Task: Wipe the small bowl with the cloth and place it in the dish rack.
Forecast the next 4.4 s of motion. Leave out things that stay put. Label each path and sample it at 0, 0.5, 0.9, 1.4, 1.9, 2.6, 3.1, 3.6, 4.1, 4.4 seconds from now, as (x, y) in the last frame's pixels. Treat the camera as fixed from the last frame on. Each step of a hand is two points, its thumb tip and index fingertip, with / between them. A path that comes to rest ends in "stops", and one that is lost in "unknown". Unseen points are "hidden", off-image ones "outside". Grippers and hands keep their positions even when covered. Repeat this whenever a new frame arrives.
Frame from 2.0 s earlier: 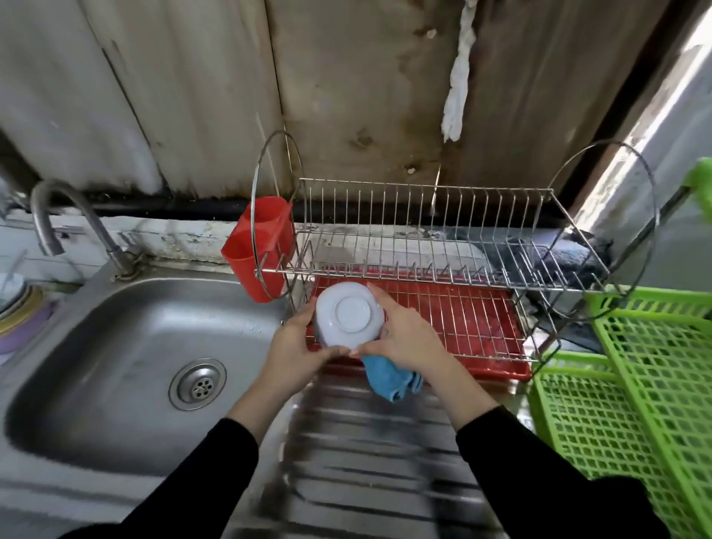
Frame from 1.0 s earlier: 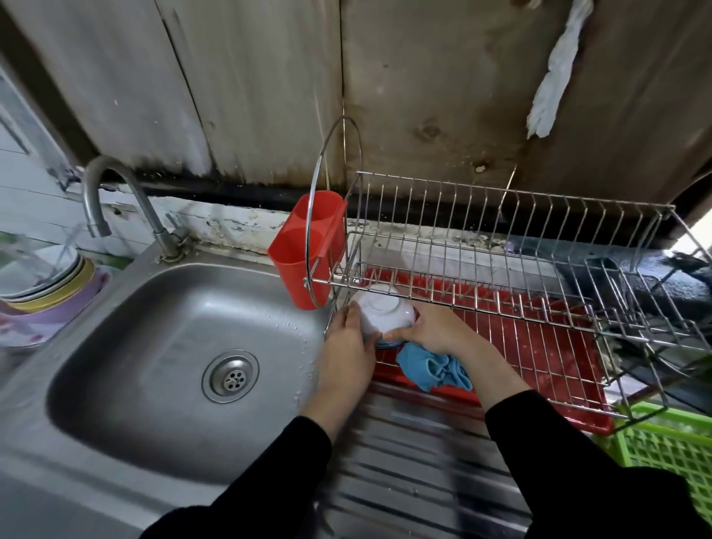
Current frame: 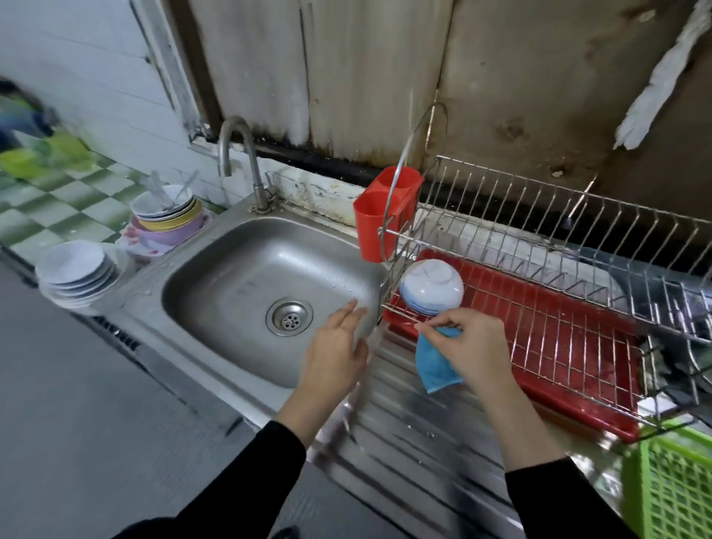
small white bowl with blue rim bands: (70, 262) (70, 262) (70, 262) (70, 262) (70, 262) (71, 260) (60, 249) (47, 238) stops
blue cloth: (437, 361) (298, 354) (151, 338) (99, 296) (106, 262) (123, 272) (116, 265) (110, 252) stops
left hand: (361, 335)/(364, 304) (201, 364)/(202, 328) (69, 354)/(72, 314) (49, 309)/(50, 280) (71, 272)/(44, 246) (76, 289)/(52, 246) (54, 266)/(51, 239) (50, 262)/(27, 224) (47, 253)/(26, 218) (48, 246)/(26, 213)
right hand: (416, 328)/(425, 327) (279, 323)/(289, 320) (129, 308)/(141, 307) (83, 274)/(90, 272) (76, 239)/(86, 224) (87, 276)/(86, 238) (85, 265)/(84, 229) (82, 249)/(69, 212) stops

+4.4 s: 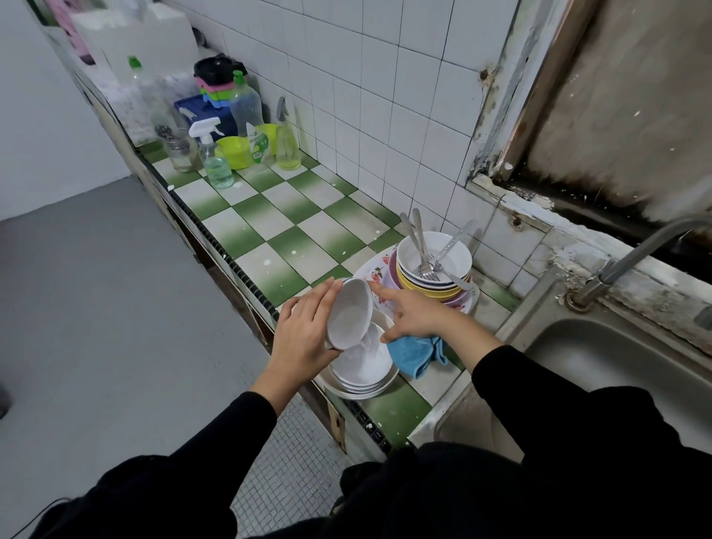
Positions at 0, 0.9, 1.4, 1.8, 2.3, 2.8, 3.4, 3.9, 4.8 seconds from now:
small white bowl with blue rim bands: (348, 315) (358, 306) (352, 298) (358, 297) (348, 279) (355, 292) (350, 293) (345, 288) (341, 310)
blue cloth: (415, 353) (411, 355) (428, 310) (409, 292) (410, 278) (357, 286) (360, 307) (361, 300) (355, 287)
left hand: (357, 335)/(335, 282) (360, 338)/(348, 267) (346, 323)/(350, 259) (354, 293)/(370, 256) (372, 321)/(331, 239) (387, 344)/(356, 246) (377, 347)/(346, 241) (374, 342)/(333, 236) (382, 356)/(343, 247)
right hand: (382, 338)/(366, 276) (379, 333)/(375, 261) (427, 275)/(413, 282) (425, 278)/(397, 276) (433, 264)/(408, 261) (348, 307)/(335, 261) (360, 305)/(331, 284) (361, 292)/(332, 277) (354, 276)/(333, 260)

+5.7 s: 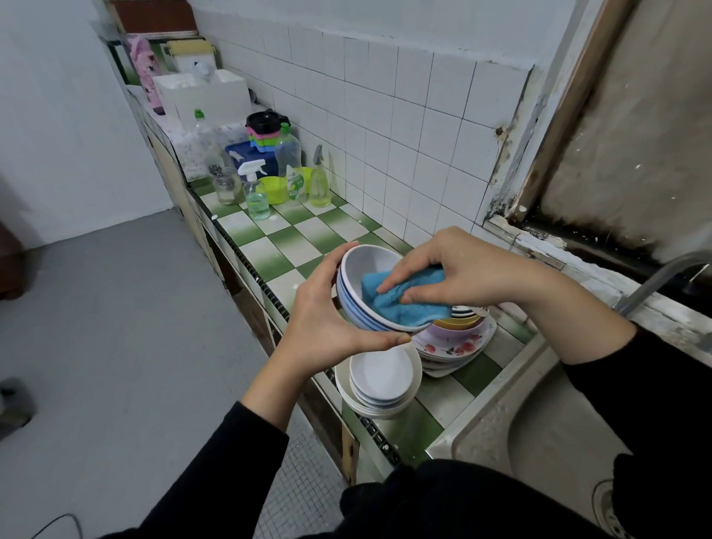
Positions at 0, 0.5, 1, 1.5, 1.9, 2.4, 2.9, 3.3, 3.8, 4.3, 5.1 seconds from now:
small white bowl with blue rim bands: (378, 290) (383, 284) (387, 277) (372, 276) (371, 290) (366, 303) (358, 306) (363, 288) (376, 292) (365, 274) (392, 247)
blue cloth: (403, 297) (380, 270) (387, 279) (393, 289) (381, 295) (394, 280) (418, 238) (357, 314) (408, 264) (387, 281) (434, 289)
left hand: (404, 336)/(365, 242) (420, 322)/(368, 241) (421, 318)/(368, 235) (407, 317)/(352, 234) (403, 329)/(352, 242) (382, 315)/(351, 249) (341, 275)/(342, 264) (352, 292)/(356, 274) (356, 267)/(361, 253) (338, 247)/(342, 233) (343, 231)/(354, 217)
right hand: (398, 288)/(371, 278) (374, 260)/(373, 245) (379, 282)/(368, 264) (393, 297)/(370, 289) (366, 294)/(350, 286) (375, 310)/(369, 279) (399, 249)/(417, 185) (339, 335)/(332, 291) (392, 254)/(392, 239) (380, 285)/(374, 252) (427, 282)/(444, 247)

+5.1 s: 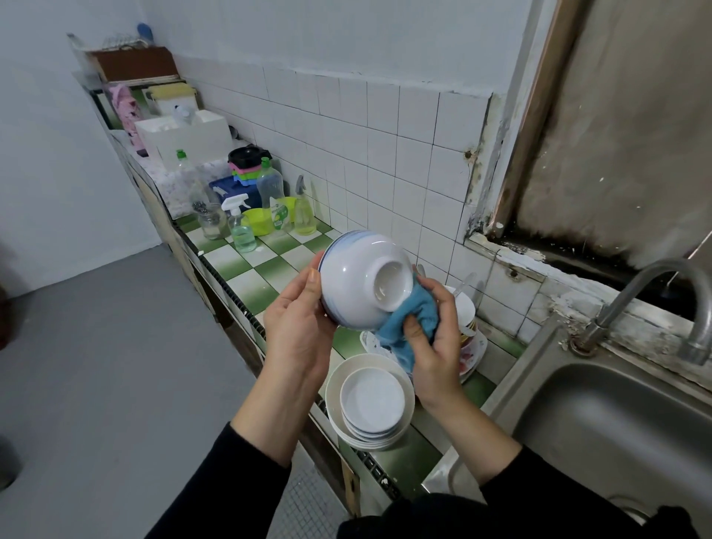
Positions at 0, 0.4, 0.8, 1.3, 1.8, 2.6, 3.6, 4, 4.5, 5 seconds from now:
small white bowl with blue rim bands: (365, 280) (363, 290) (354, 301) (345, 289) (346, 282) (371, 317) (360, 297) (360, 286) (349, 303) (334, 296)
blue cloth: (409, 320) (403, 301) (375, 320) (374, 324) (387, 313) (413, 304) (379, 326) (387, 335) (399, 288) (388, 249)
left hand: (316, 269)/(326, 254) (330, 274)/(341, 258) (318, 280)/(329, 269) (302, 265)/(309, 255) (296, 266)/(300, 252) (336, 299)/(344, 288) (321, 280)/(329, 270) (312, 269)/(321, 258) (335, 277)/(322, 258) (363, 340)/(318, 260)
right hand: (402, 313)/(416, 277) (392, 296)/(393, 257) (356, 329)/(366, 282) (365, 339)/(367, 294) (376, 324)/(385, 297) (399, 284)/(396, 275) (343, 348)/(345, 318) (395, 310)/(415, 268) (401, 247)/(395, 249) (390, 224)/(395, 200)

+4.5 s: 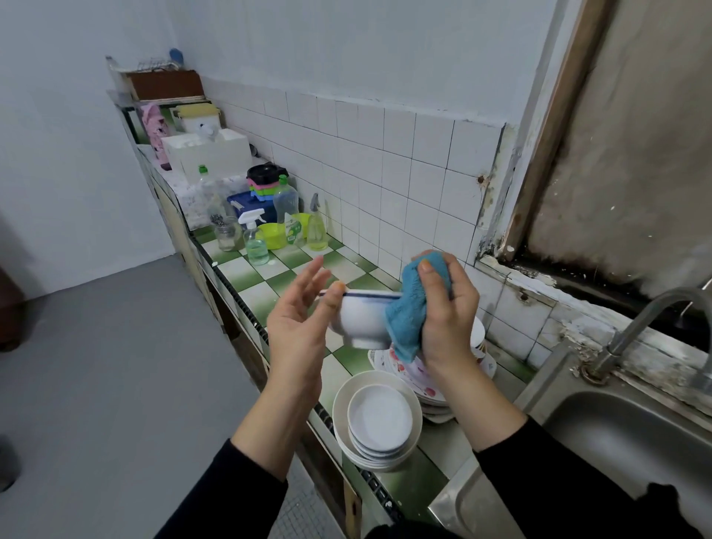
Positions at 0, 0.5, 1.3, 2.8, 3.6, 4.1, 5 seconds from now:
small white bowl with blue rim bands: (365, 317) (351, 310) (363, 315) hidden hidden hidden hidden
blue cloth: (414, 304) (404, 267) (381, 327) hidden hidden hidden hidden
left hand: (353, 291)/(340, 273) (378, 353)/(336, 275) (388, 365)/(371, 283) unknown
right hand: (418, 265)/(412, 267) (407, 243)/(413, 221) (379, 337)/(358, 323) unknown

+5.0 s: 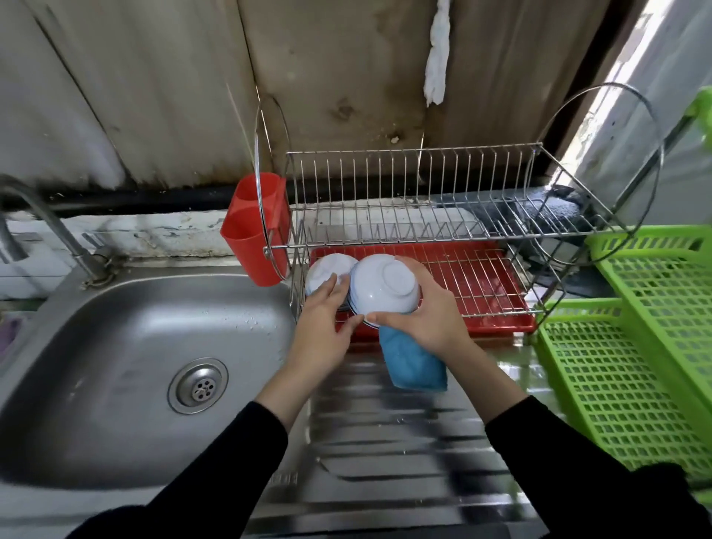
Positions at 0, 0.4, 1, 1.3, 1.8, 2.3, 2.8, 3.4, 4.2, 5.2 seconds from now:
small white bowl with blue rim bands: (384, 288) (371, 275) (368, 273) (369, 270) (366, 270) (365, 269) (365, 269) hidden hidden hidden
blue cloth: (413, 359) (401, 328) (401, 327) (402, 326) (400, 331) (322, 399) (35, 507) outside outside outside
left hand: (358, 313)/(345, 271) (340, 298)/(334, 253) (337, 303)/(334, 255) (334, 304)/(333, 251) (339, 311)/(333, 263) (249, 375)/(253, 343) outside outside outside outside
right hand: (368, 315)/(392, 258) (361, 289)/(381, 255) (365, 288)/(379, 262) (364, 287)/(381, 262) (369, 291)/(387, 256) (301, 354)/(307, 352) outside outside outside outside

